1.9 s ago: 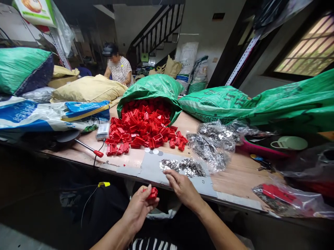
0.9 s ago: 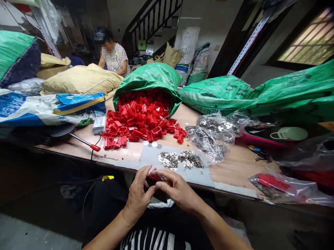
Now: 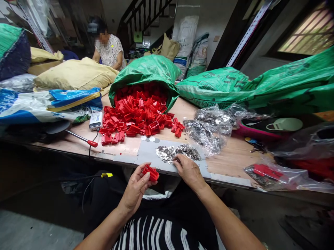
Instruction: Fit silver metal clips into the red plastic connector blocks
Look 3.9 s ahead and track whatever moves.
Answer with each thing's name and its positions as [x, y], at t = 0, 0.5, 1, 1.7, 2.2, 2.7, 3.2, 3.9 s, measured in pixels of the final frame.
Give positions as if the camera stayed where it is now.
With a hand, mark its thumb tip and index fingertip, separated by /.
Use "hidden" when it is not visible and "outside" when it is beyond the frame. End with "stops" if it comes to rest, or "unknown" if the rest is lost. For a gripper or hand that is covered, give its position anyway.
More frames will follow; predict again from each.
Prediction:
red plastic connector block: [150, 174] [150, 169] [151, 168] [154, 171] [157, 173] [158, 179] [159, 177] [166, 154]
small yellow-handled screwdriver: hidden hidden [170, 167] [170, 172] [170, 175] [169, 178] [169, 176] [171, 150]
silver metal clip: hidden hidden [163, 166] [159, 174] hidden hidden hidden hidden
left hand: [149, 172]/[151, 163] [149, 171]/[149, 157] [151, 169]/[150, 156] [153, 172]/[154, 158] [155, 175]/[156, 160] [157, 184]/[160, 169] [159, 180]/[161, 168] [164, 159]/[174, 151]
right hand: [175, 162]/[174, 161] [175, 160]/[175, 161] [165, 168]/[163, 166] [162, 178]/[159, 179] [162, 180]/[163, 177] [160, 183]/[167, 181] [161, 178]/[166, 178] [165, 153]/[168, 155]

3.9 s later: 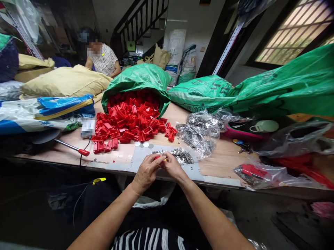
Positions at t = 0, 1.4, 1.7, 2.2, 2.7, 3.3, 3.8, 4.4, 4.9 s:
red plastic connector block: [159, 159] [147, 179] [147, 180] [147, 181] [148, 180] [148, 181] [148, 176] [148, 181] [150, 181]
small yellow-handled screwdriver: [164, 155] hidden hidden hidden hidden hidden [191, 170] [178, 172] [166, 174]
silver metal clip: hidden hidden hidden hidden hidden hidden [183, 170] [154, 176] hidden
left hand: [158, 164]/[166, 156] [148, 179]/[143, 172] [147, 180]/[143, 172] [149, 181]/[144, 173] [149, 180]/[143, 172] [149, 181]/[144, 173] [150, 181]/[144, 169] [150, 186]/[150, 174] [152, 187]/[150, 175]
right hand: [159, 158]/[162, 159] [187, 167]/[185, 165] [192, 171]/[188, 169] [184, 171]/[182, 170] [186, 165]/[184, 166] [185, 169]/[184, 169] [184, 169]/[184, 171] [157, 176]/[153, 180] [158, 176]/[160, 178]

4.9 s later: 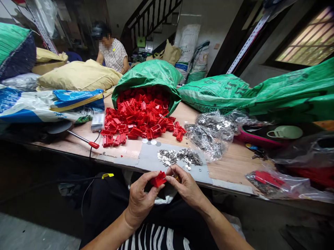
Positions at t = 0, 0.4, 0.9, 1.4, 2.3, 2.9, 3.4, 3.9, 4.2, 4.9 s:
red plastic connector block: [159, 180] [161, 184] [160, 185] [158, 190] [143, 169] [146, 167] [150, 170] [154, 170] [152, 168] [151, 165]
small yellow-handled screwdriver: [174, 174] [172, 174] [171, 178] [168, 184] hidden hidden hidden [167, 170] [167, 169] [159, 170]
silver metal clip: hidden hidden hidden hidden [159, 154] [154, 167] [155, 174] hidden hidden hidden
left hand: [160, 186]/[159, 173] [161, 186]/[166, 176] [162, 191]/[162, 180] [160, 196]/[156, 184] [146, 171]/[142, 163] [147, 168]/[145, 156] [151, 170]/[152, 159] [154, 171]/[154, 159] [155, 171]/[154, 160] [153, 170]/[157, 160]
right hand: [167, 175]/[168, 177] [165, 176]/[168, 176] [165, 182]/[167, 180] [165, 191]/[166, 188] [159, 154]/[160, 154] [156, 168]/[153, 168] [156, 177]/[155, 178] [158, 176]/[162, 175] [162, 172]/[159, 167] [162, 170]/[157, 170]

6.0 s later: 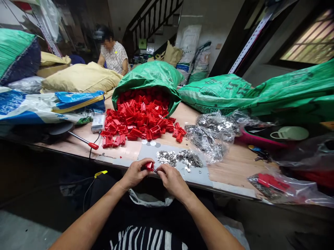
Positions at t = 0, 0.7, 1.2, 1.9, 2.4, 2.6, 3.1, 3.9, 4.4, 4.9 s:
red plastic connector block: [149, 166] [151, 166] [150, 171] [151, 175] hidden hidden hidden hidden hidden hidden
red plastic connector block: hidden hidden hidden hidden hidden hidden [148, 156] [157, 181] [155, 180] [155, 180]
small yellow-handled screwdriver: [157, 172] [156, 171] hidden hidden hidden hidden hidden hidden hidden [192, 172]
silver metal clip: hidden hidden hidden hidden hidden hidden hidden hidden [194, 171] [183, 170]
left hand: [152, 171]/[155, 164] [153, 172]/[156, 163] [147, 164]/[147, 167] [148, 168]/[147, 172] [150, 189]/[146, 178] [149, 188]/[148, 179] [148, 172]/[142, 159] [153, 178]/[155, 168] [153, 177]/[154, 168] [151, 174]/[156, 168]
right hand: [160, 171]/[158, 173] [160, 172]/[156, 172] [158, 174]/[154, 163] [158, 171]/[151, 172] [160, 145]/[156, 141] [161, 141]/[155, 136] [155, 168]/[147, 163] [190, 169]/[190, 170] [197, 174]/[193, 171] [185, 172]/[185, 171]

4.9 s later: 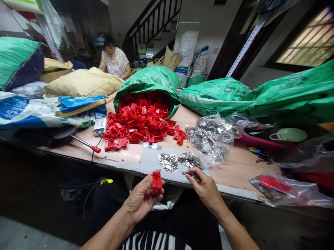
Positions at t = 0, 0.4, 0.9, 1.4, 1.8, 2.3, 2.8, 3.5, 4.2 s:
red plastic connector block: [157, 183] [157, 185] [158, 188] [158, 191] [158, 192] [160, 189] [159, 185] [152, 183] [147, 177]
small yellow-handled screwdriver: [193, 174] hidden hidden hidden [171, 178] [173, 180] [173, 181] [171, 174] hidden
silver metal clip: [184, 173] [163, 176] [162, 180] hidden hidden hidden hidden hidden hidden
left hand: [152, 177]/[157, 171] [153, 176]/[161, 177] [156, 178]/[161, 182] [157, 182]/[162, 177] [157, 181]/[162, 177] [154, 177]/[163, 177] [162, 191]/[162, 180] [152, 187]/[152, 174] [149, 178]/[147, 166]
right hand: [187, 174]/[186, 174] [167, 178]/[164, 178] [166, 181]/[160, 183] [164, 184]/[159, 185] [164, 181]/[166, 182] [165, 183]/[170, 183] [164, 183]/[166, 179] [162, 175]/[162, 171] [160, 153]/[160, 153]

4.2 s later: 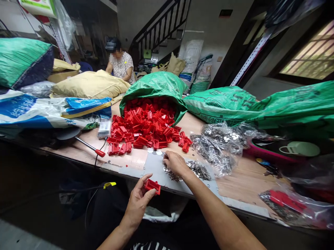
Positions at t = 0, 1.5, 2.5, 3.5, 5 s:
red plastic connector block: [152, 186] [153, 181] [155, 177] [157, 187] [155, 191]
small yellow-handled screwdriver: hidden [167, 177] [162, 182] hidden hidden
left hand: [155, 188]/[152, 174] [159, 185]/[155, 174] [158, 182]/[161, 175] [153, 180]/[153, 182] [162, 199]/[157, 181]
right hand: [165, 160]/[165, 160] [170, 182]/[163, 178] [166, 182]/[161, 183] [164, 192]/[158, 181] [173, 189]/[170, 190]

